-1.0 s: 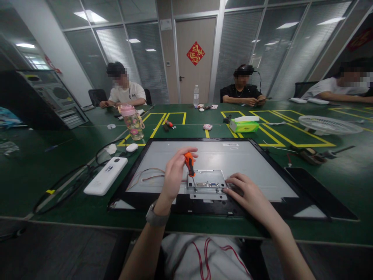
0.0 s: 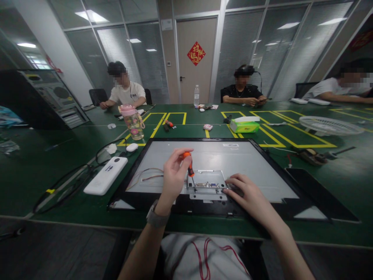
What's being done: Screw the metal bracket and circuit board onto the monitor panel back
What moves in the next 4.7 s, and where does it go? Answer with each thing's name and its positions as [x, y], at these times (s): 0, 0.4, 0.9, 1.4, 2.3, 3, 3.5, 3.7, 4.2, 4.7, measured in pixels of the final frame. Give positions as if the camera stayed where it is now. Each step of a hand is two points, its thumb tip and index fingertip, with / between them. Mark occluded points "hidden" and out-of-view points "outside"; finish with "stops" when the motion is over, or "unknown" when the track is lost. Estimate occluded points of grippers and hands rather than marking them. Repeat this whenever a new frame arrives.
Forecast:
left hand: [189, 155]/[192, 152] [187, 156]/[191, 151] [190, 166]/[192, 155] [187, 156]/[193, 151] [182, 155]/[185, 150] [182, 157]/[188, 152] [187, 159]/[189, 156] [183, 157]/[189, 154] [187, 159]/[188, 153] [180, 156]/[188, 151]

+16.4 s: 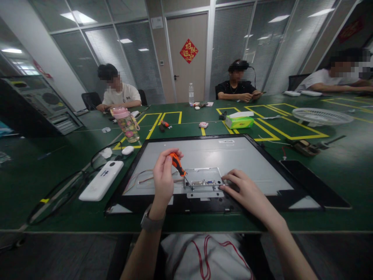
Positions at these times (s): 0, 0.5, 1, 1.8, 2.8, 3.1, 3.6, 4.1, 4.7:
left hand: [170, 155]/[177, 151] [178, 157]/[179, 152] [181, 158]/[179, 153] [175, 155]/[178, 147] [178, 157]/[178, 150] [172, 156]/[176, 147] [178, 158]/[180, 151] stops

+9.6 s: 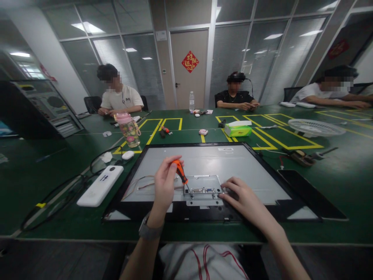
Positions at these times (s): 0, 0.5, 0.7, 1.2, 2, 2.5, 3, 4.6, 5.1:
right hand: [221, 192]/[220, 190] [222, 192]/[220, 190] [222, 193]/[220, 190] [221, 193]/[220, 190] [221, 193]/[220, 191] [222, 193]/[220, 190] [222, 192]/[220, 191] [296, 182]/[310, 178] unknown

